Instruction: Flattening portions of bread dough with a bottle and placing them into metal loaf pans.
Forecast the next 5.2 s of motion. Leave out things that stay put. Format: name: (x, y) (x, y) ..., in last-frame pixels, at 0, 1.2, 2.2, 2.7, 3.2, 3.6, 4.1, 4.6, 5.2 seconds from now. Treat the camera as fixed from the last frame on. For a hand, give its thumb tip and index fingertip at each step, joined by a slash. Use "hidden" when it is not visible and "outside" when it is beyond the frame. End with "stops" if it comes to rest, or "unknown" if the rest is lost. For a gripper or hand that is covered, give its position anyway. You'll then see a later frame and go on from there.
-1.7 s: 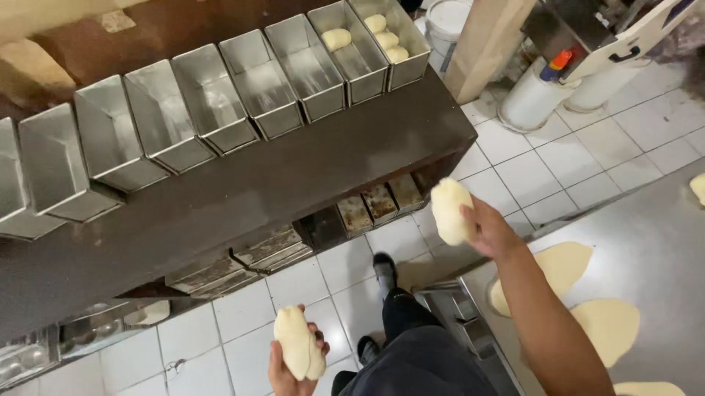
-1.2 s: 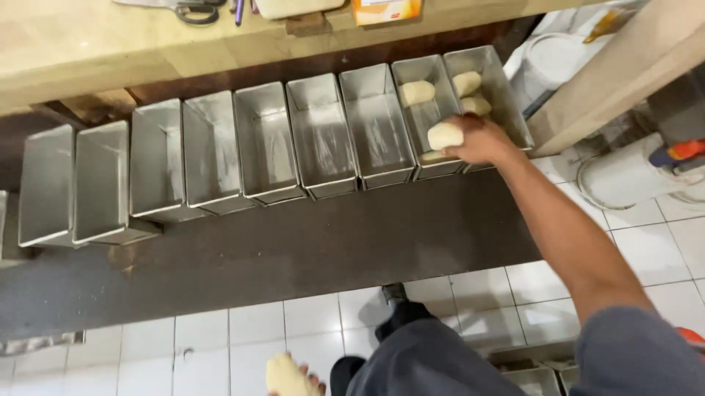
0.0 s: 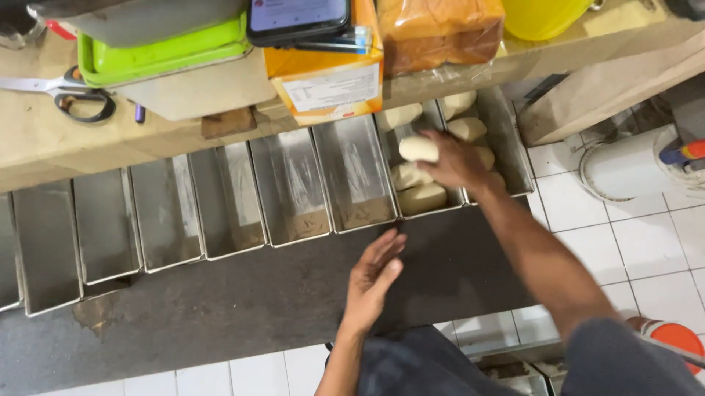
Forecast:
rolled dough piece: (419, 148) (411, 132) stops
left hand: (400, 266)/(395, 235) (345, 391)/(344, 372) outside outside outside outside outside outside outside
right hand: (416, 165)/(423, 132) (411, 393)/(410, 378) outside outside outside outside outside outside outside

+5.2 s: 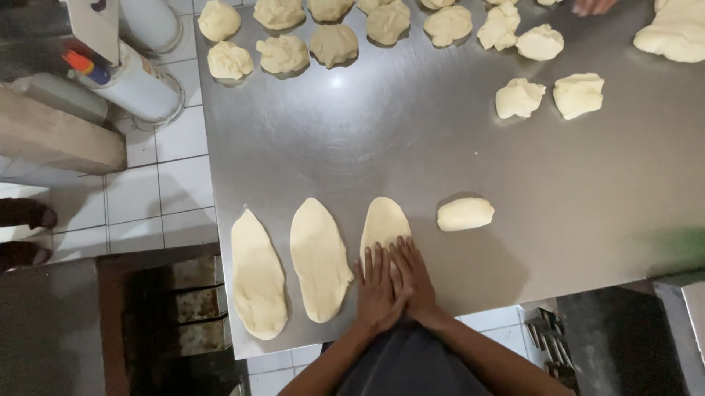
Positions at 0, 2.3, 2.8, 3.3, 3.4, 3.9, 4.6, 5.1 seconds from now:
oblong dough piece: (465, 213) hidden outside outside outside outside outside outside
oblong dough piece: (386, 234) outside outside outside outside outside outside outside
left hand: (410, 284)/(386, 249) outside outside outside outside outside outside outside
right hand: (392, 269)/(393, 245) (313, 273)/(301, 263) outside outside outside outside outside outside

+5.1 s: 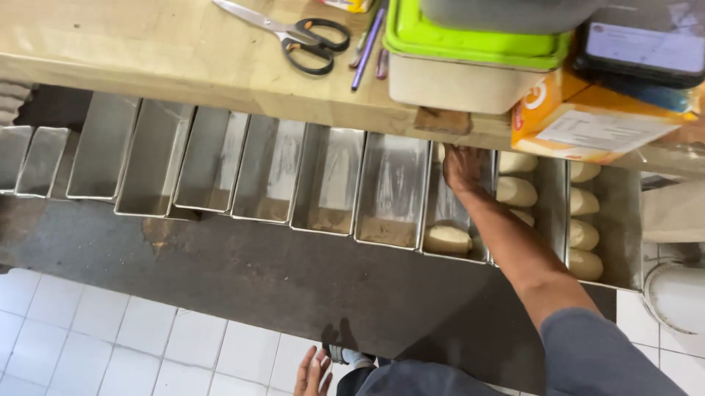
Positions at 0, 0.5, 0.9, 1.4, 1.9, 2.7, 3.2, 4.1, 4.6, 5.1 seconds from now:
oblong dough piece: (446, 155) (456, 151) (460, 157) stops
left hand: (314, 362)/(313, 349) (326, 356)/(322, 348) (344, 346)/(343, 333) outside outside outside outside outside outside outside
right hand: (446, 150)/(445, 134) (445, 155)/(453, 133) (452, 291)/(458, 280) outside outside outside outside outside outside outside

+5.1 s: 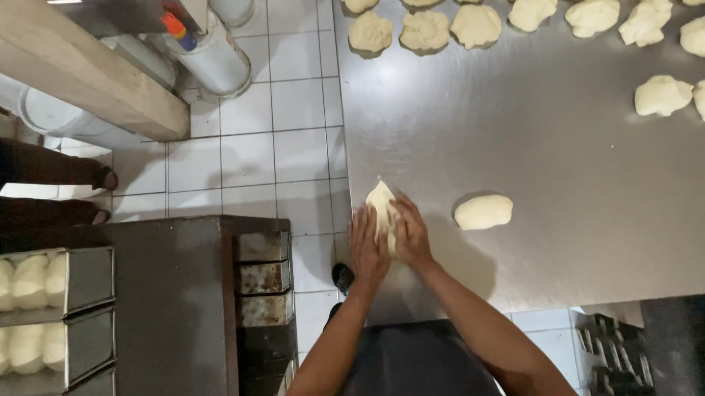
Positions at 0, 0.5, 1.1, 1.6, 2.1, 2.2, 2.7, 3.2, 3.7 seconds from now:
oblong dough piece: (484, 211) (484, 211) (484, 211) (469, 220) (319, 278) (284, 291) outside outside outside
oblong dough piece: (382, 215) (381, 198) (381, 178) (374, 196) (294, 372) (278, 394) outside outside outside
left hand: (386, 234)/(373, 211) (376, 199)/(374, 182) (367, 161)/(370, 157) (385, 195)/(371, 181) (264, 393)/(280, 364) outside/(258, 392) outside outside outside
right hand: (400, 215)/(392, 203) (393, 190)/(390, 183) (396, 142)/(385, 141) (475, 239)/(460, 198) unknown

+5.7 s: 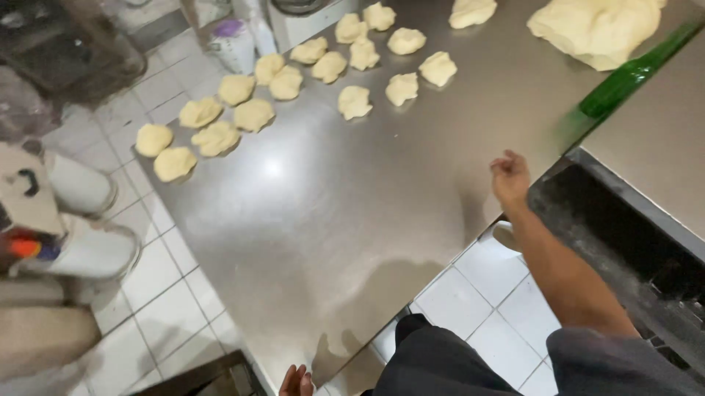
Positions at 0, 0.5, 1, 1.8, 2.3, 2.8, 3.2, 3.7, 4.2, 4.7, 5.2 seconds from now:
green glass bottle: (625, 81) (625, 81) (517, 125) outside outside outside outside (259, 345) (279, 301) (265, 283) (261, 287)
pale dough portion: (174, 164) (174, 164) (174, 164) (174, 164) (163, 167) (216, 224) (246, 293) (264, 319) stops
left hand: (304, 369)/(292, 362) (364, 269)/(353, 264) (376, 259)/(365, 251) (248, 381)/(216, 384) unknown

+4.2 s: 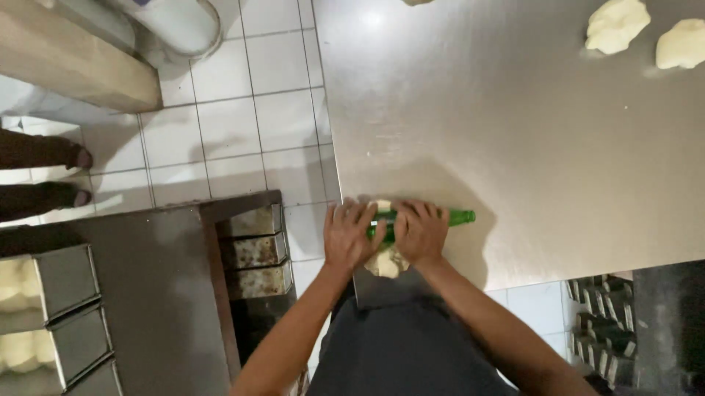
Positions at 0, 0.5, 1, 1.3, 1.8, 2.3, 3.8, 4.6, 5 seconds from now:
green glass bottle: (405, 223) (398, 190) (403, 204) (401, 293) (394, 198) (360, 155) (494, 264) (477, 166) (490, 168)
pale dough portion: outside outside outside outside outside outside (443, 223) stops
left hand: (384, 221)/(374, 203) (385, 221)/(369, 190) (375, 191)/(346, 168) (387, 307)/(371, 282) (388, 226)/(367, 191) (375, 193)/(345, 173) (472, 282)/(464, 246) (461, 184)/(453, 157) (458, 137)/(428, 137)
right hand: (399, 212)/(396, 204) (399, 203)/(393, 186) (395, 203)/(397, 190) (402, 317)/(398, 279) (390, 204)/(390, 180) outside (512, 278)/(523, 256) (476, 180)/(470, 159) (477, 152)/(472, 150)

